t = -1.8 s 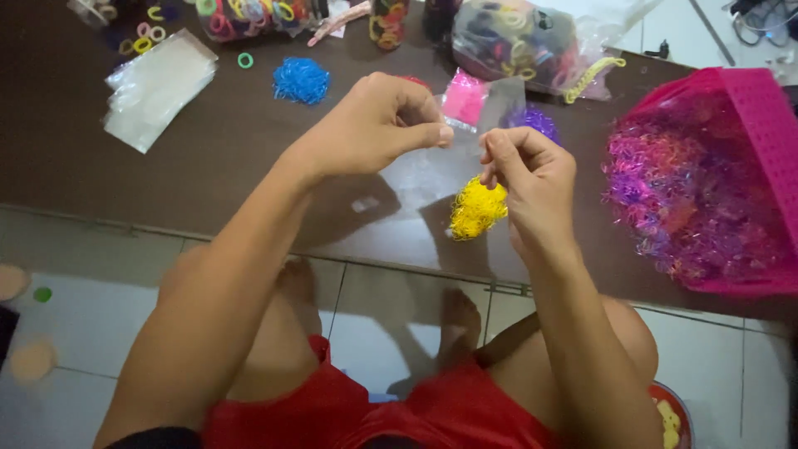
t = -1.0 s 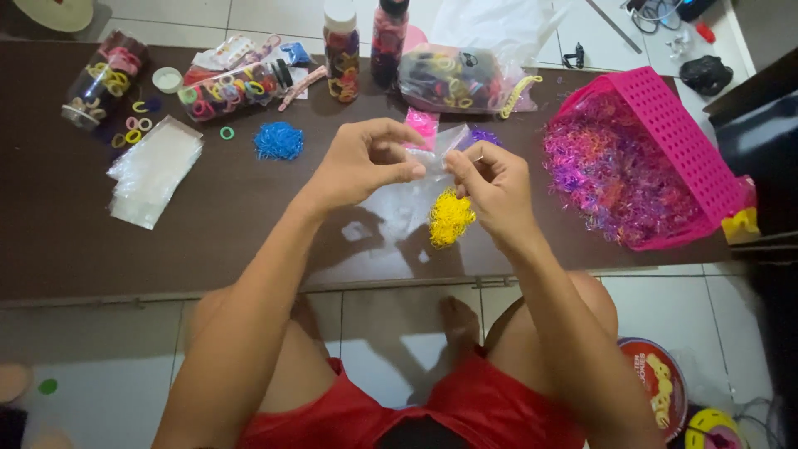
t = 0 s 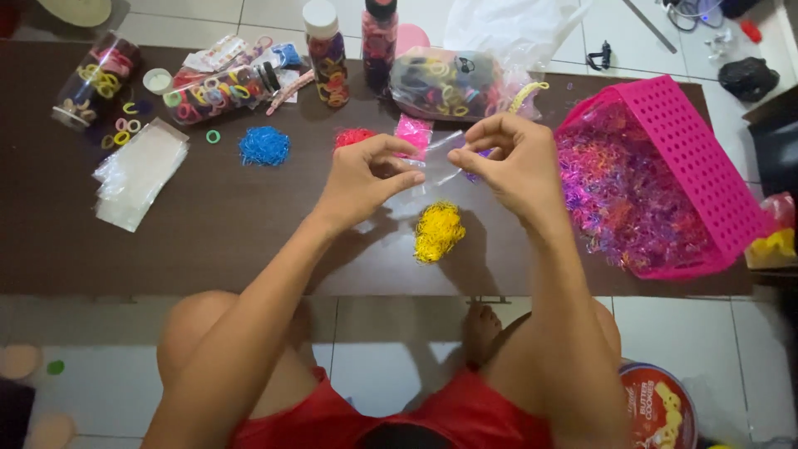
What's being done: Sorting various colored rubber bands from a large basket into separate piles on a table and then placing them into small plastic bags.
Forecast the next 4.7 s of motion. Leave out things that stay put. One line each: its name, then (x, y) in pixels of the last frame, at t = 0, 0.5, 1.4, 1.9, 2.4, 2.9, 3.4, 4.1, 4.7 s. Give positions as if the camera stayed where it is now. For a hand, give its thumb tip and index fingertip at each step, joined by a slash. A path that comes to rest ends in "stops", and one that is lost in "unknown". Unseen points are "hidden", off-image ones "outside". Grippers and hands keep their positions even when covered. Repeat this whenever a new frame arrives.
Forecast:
small clear plastic bag: (436, 162) (433, 167) (432, 165) (438, 162) (436, 161) (434, 163) (436, 164) (423, 186) (418, 159)
left hand: (418, 181)/(417, 152) (410, 171)/(408, 142) (414, 194)/(413, 160) (414, 189)/(413, 154) (408, 174)/(404, 144) (409, 171)/(408, 165) (412, 171)/(409, 163) (424, 188)/(424, 160) (426, 185)/(410, 126)
right hand: (452, 155)/(465, 136) (449, 171)/(460, 158) (453, 159)/(451, 167) (460, 153)/(459, 159) (461, 152)/(457, 160) (457, 153)/(456, 161) (454, 159)/(452, 163) (431, 187)/(418, 179) (446, 172)/(422, 160)

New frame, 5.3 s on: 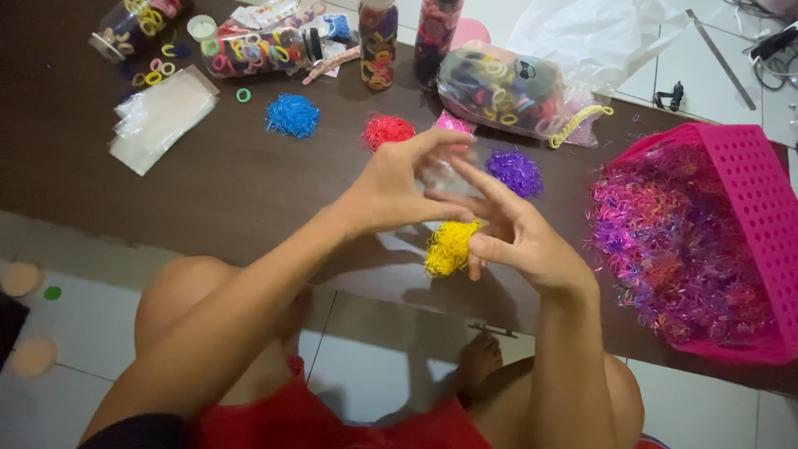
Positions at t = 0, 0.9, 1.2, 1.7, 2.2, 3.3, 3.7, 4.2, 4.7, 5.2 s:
small clear plastic bag: (444, 175) (448, 211) (443, 212) (426, 164) (409, 133) (413, 140) (418, 143) (420, 147) (429, 155) (440, 162)
small bunch of yellow rubber bands: hidden hidden hidden hidden (475, 221) (494, 233) stops
left hand: (469, 222)/(475, 141) (460, 196)/(471, 175) (454, 190)/(470, 169) (422, 167)/(434, 127) (411, 147)/(415, 101) (405, 154)/(415, 107) (410, 157)/(420, 111) (409, 159)/(424, 114) (414, 166)/(425, 121) (421, 173)/(431, 127)
right hand: (471, 245)/(459, 160) (450, 264)/(440, 185) (449, 267)/(440, 180) (527, 198)/(509, 177) (492, 230)/(474, 206) (521, 246)/(513, 228) (510, 234)/(502, 213) (517, 232)/(515, 218) (510, 228)/(503, 212) (508, 226)/(512, 222)

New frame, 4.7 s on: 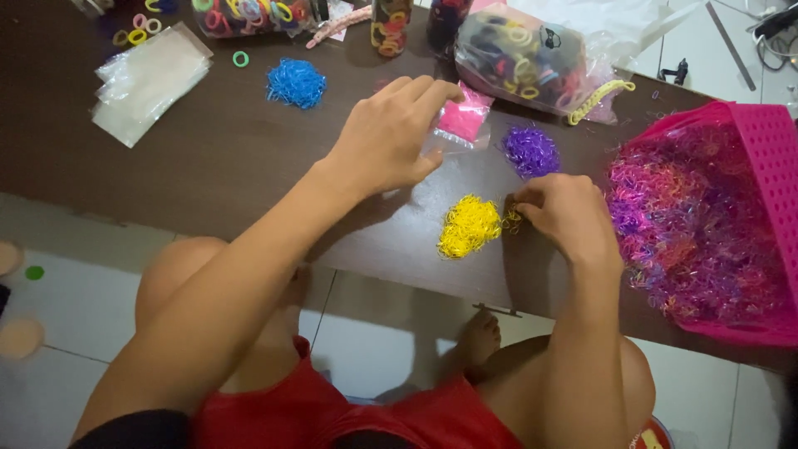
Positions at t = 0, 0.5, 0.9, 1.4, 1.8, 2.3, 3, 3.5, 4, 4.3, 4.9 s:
small clear plastic bag: (454, 133) (465, 142) (480, 172) (485, 178) (489, 167) (507, 173) (503, 179) (502, 201) (490, 189) (463, 115) (347, 18)
left hand: (435, 145)/(453, 95) (441, 154)/(459, 103) (455, 190)/(473, 149) (465, 199)/(480, 157) (477, 188)/(497, 131) (483, 201)/(504, 144) (491, 204)/(509, 156) (493, 219)/(509, 172) (484, 217)/(494, 183) (450, 153)/(460, 103) (367, 55)/(341, 16)
right hand: (528, 213)/(520, 196) (524, 211)/(527, 207) (525, 173)/(528, 169) (510, 172)/(511, 168) (494, 181)/(499, 181) (522, 165)/(530, 176) (528, 193)/(530, 179) (490, 228)/(482, 211) (509, 208)/(500, 201) (543, 168)/(538, 151) (541, 220)/(515, 203)

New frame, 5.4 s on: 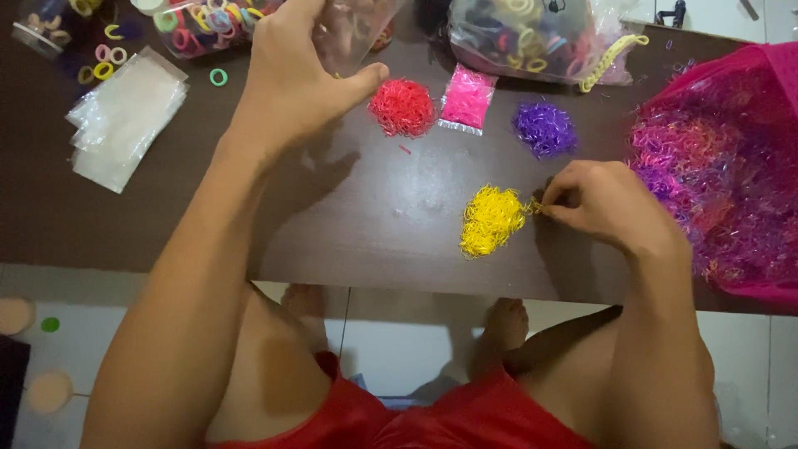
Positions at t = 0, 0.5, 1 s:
small clear plastic bag: (353, 32) (395, 52) (404, 132)
left hand: (376, 69)/(348, 16) (385, 91)/(384, 42) (388, 182)/(390, 163)

